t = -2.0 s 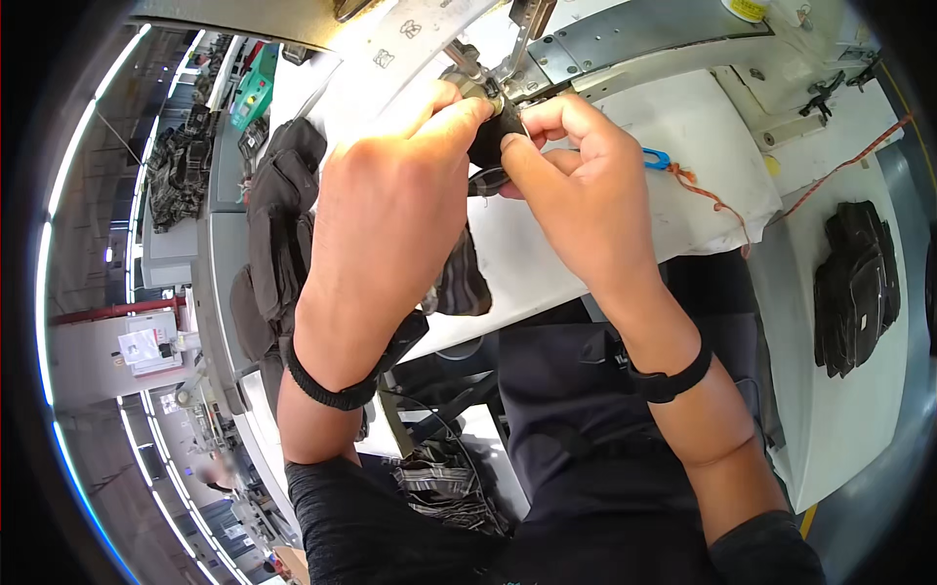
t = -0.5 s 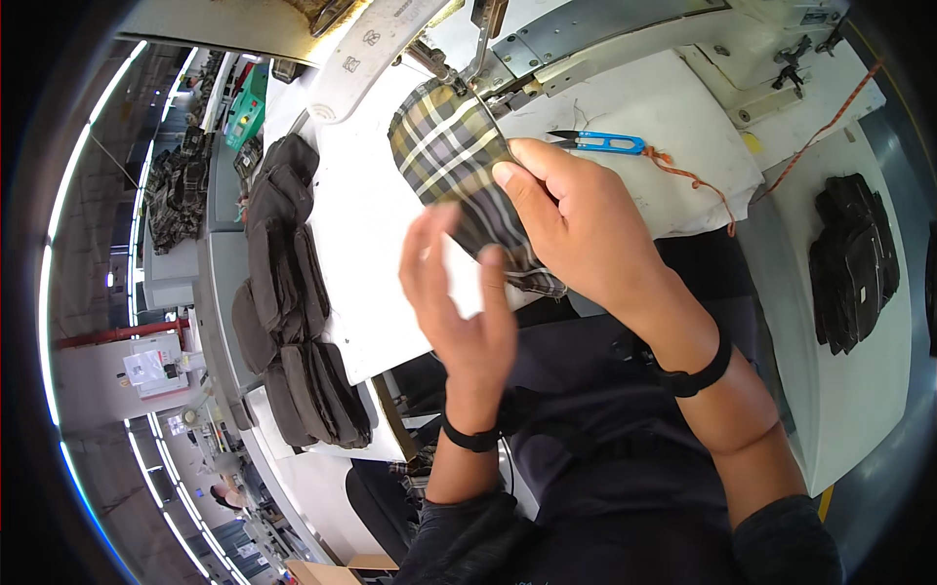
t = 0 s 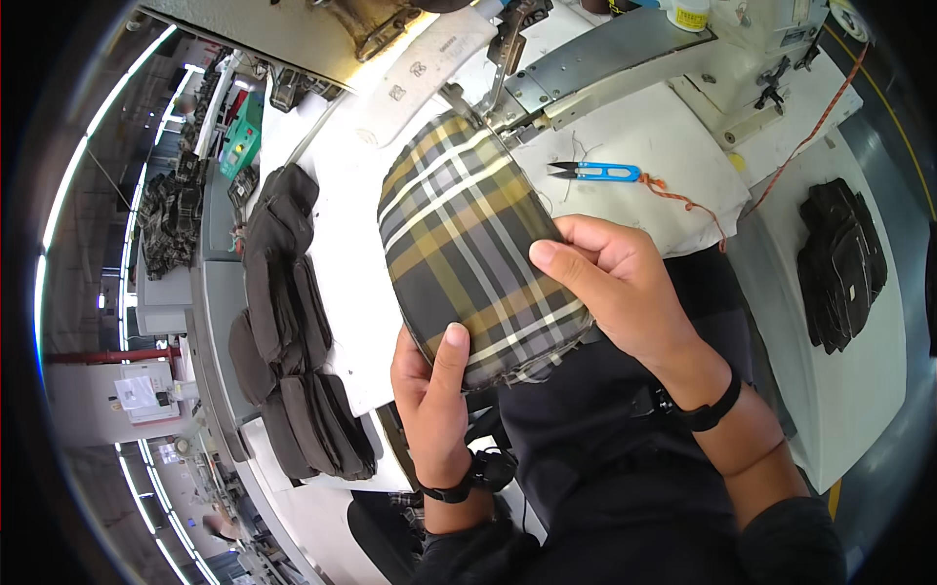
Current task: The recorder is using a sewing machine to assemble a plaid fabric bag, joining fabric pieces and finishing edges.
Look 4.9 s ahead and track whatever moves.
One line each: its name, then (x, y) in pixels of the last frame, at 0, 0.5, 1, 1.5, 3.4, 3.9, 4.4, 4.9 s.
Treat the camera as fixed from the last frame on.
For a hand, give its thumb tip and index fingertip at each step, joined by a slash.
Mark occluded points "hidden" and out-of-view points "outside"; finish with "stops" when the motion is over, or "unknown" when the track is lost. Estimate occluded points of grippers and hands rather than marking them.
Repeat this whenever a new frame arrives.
plaid fabric bag with black lining: (480, 252) (457, 226) (435, 193) (442, 165) (410, 274) (480, 297) (469, 297) (476, 302)
blue thread snips: (597, 171) (597, 171) (586, 170) (575, 168) (606, 171) (620, 140) stops
left hand: (453, 327)/(449, 292) (417, 274)/(420, 238) (397, 223)/(403, 195) (396, 195)/(412, 176) (388, 311)/(378, 281) (471, 383)/(441, 347) (440, 372)/(425, 363) (443, 373)/(423, 365)
right hand: (539, 249)/(558, 278) (509, 197)/(498, 207) (499, 163)/(490, 175) (601, 179)/(585, 159) (588, 182)/(588, 157) (631, 222)/(622, 175) (579, 311)/(562, 303) (596, 320)/(564, 305)

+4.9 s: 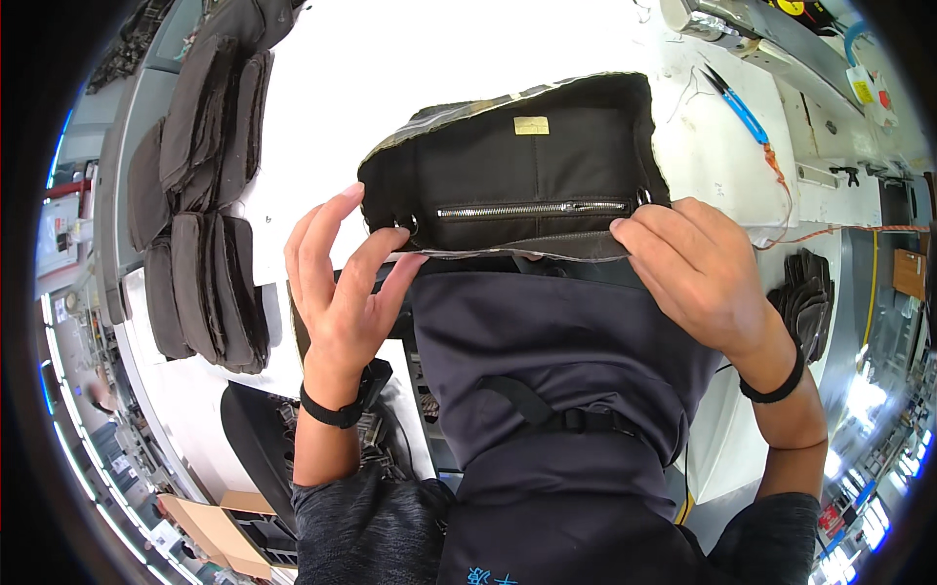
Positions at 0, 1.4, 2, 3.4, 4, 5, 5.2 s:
plaid fabric bag with black lining: (512, 173) (533, 187) (497, 253) (511, 272) (538, 275) (538, 266) (558, 265)
left hand: (406, 254)/(392, 235) (481, 365)/(442, 345) (569, 293)/(590, 293) (586, 319)/(595, 297) (588, 329)/(604, 319) (583, 340)/(596, 331) (535, 309)/(535, 276)
right hand: (650, 261)/(633, 228) (670, 252)/(668, 232) (594, 354)/(587, 330) (636, 355)/(621, 341) (631, 374)/(627, 365) (627, 368)/(624, 358) (640, 369)/(642, 358)

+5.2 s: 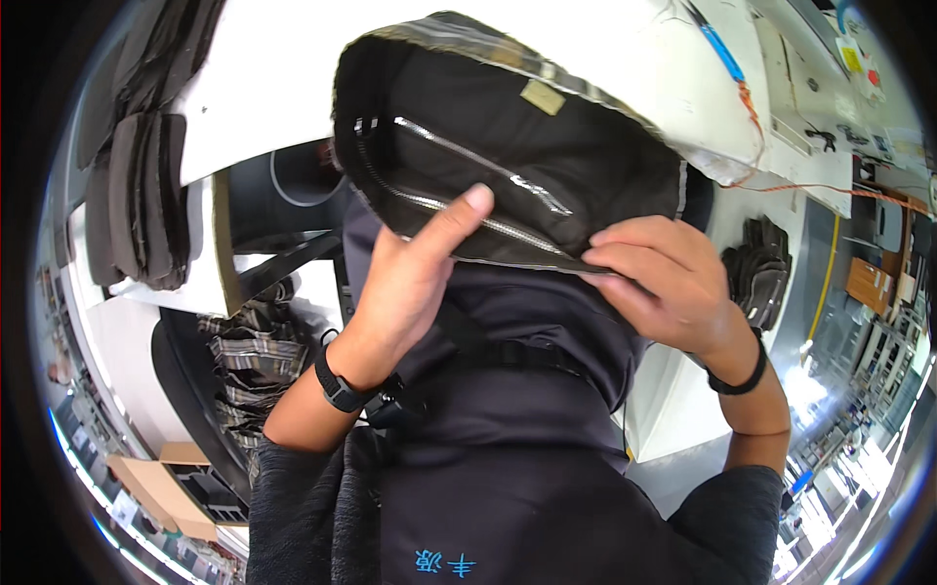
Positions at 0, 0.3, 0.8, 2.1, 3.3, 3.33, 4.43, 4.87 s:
plaid fabric bag with black lining: (505, 149) (517, 145) (512, 214) (540, 267) (538, 247) stops
left hand: (474, 195)/(478, 166) (402, 163)/(407, 134) (436, 211)/(452, 148) (535, 269)/(555, 229) (521, 186)/(543, 199) (521, 187)/(542, 198) (526, 187)/(543, 188) (531, 184)/(551, 184)
right hand: (593, 281)/(597, 262) (618, 267)/(636, 254) (596, 278)/(604, 221) (574, 200)/(547, 222) (559, 178)/(555, 203) (559, 177)/(555, 203) (564, 171)/(551, 185) (575, 171)/(558, 185)

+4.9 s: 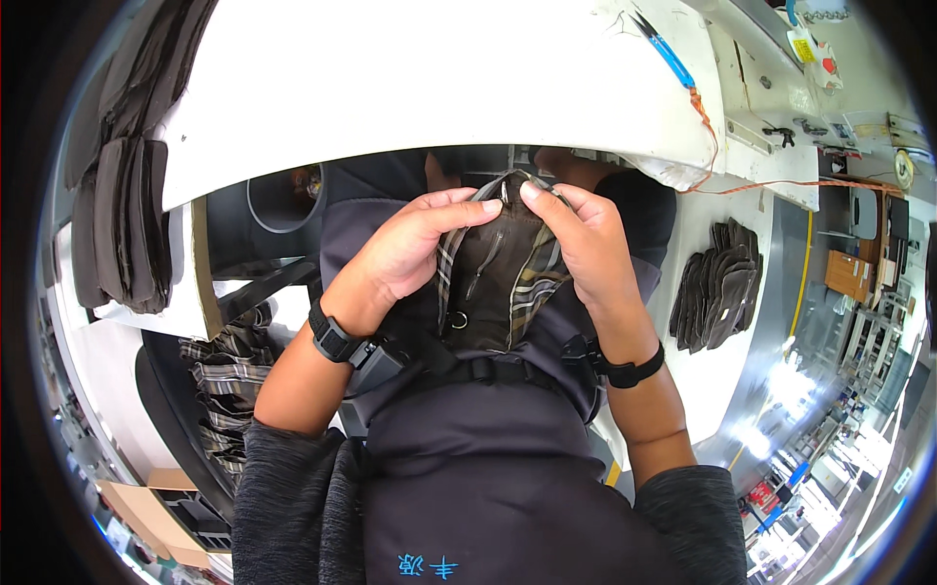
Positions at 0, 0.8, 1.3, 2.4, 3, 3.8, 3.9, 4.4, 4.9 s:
plaid fabric bag with black lining: (501, 266) (522, 198) (539, 206) (514, 196) (510, 205) (518, 212) stops
left hand: (487, 204)/(508, 203) (431, 223)/(455, 222) (394, 185)/(431, 174) (356, 177)/(403, 137) (400, 196)/(430, 162) (428, 226)/(445, 176) (426, 226)/(443, 176) (426, 225)/(434, 176) (379, 211)/(406, 176)
right hand: (529, 189)/(514, 203) (638, 160)/(595, 143) (693, 176)/(652, 149) (670, 185)/(631, 159) (651, 183)/(613, 163) (650, 186)/(615, 164) (649, 187)/(616, 164) (652, 189)/(619, 179) (651, 197)/(613, 198)

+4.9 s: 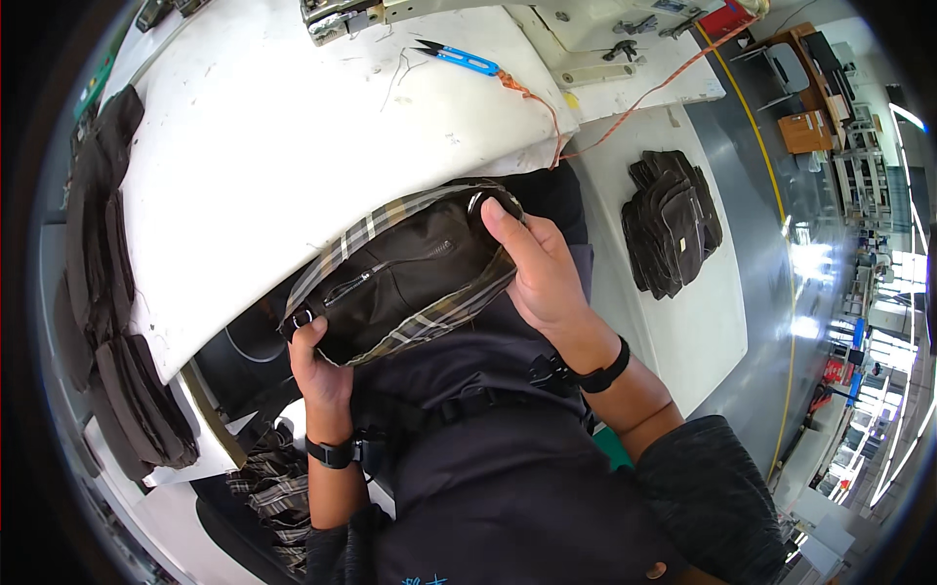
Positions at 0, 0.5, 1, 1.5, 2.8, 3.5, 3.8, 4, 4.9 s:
plaid fabric bag with black lining: (403, 273) (412, 276) (420, 274) (436, 299) (408, 320) (398, 312) (286, 231) (264, 188) (270, 167)
left hand: (309, 323)/(319, 284) (335, 308)/(340, 288) (343, 312)/(352, 287) (348, 310)/(361, 288) (342, 346)/(337, 332) (325, 344)/(345, 337) (284, 356)/(305, 317) (347, 357)/(302, 309) (357, 193)/(340, 187)
right hand: (491, 205)/(461, 225) (473, 225)/(475, 271) (498, 212)/(469, 229) (519, 253)/(488, 270) (465, 266)/(468, 252) (456, 257)/(447, 207) (403, 251)/(410, 126) (387, 503)/(360, 487) outside

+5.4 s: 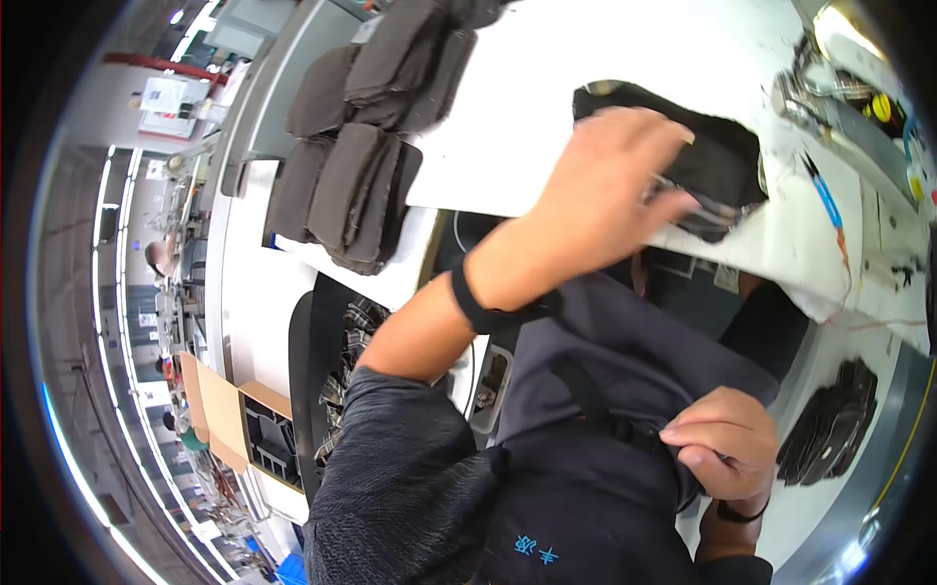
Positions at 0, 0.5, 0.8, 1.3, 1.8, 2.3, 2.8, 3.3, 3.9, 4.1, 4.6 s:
plaid fabric bag with black lining: (676, 158) (673, 158) (673, 158) (673, 158) (673, 158) (673, 158) (673, 158) (673, 158) (674, 131) (671, 134) (676, 122)
plaid panel with white label and dark backing: hidden hidden hidden (515, 128) (539, 136) (456, 125) (628, 354) (652, 190) (649, 202) (654, 211) (660, 199)
left hand: (683, 195)/(686, 136) (375, 48)/(369, 44) (374, 52)/(372, 40) (471, 172)/(481, 151) (537, 176)/(526, 122) (420, 150)/(420, 114) (600, 341)/(640, 320) (645, 125)/(647, 114) (632, 142)/(636, 141) (633, 148)/(635, 142) (643, 134)/(647, 120)
right hand: (675, 448)/(673, 436) (663, 467)/(673, 450) outside outside (680, 447)/(681, 428) (665, 434)/(663, 420) (677, 375)/(693, 336) (709, 171)/(716, 167) (702, 158)/(705, 160) (701, 164)/(710, 160) (706, 152)/(715, 154)

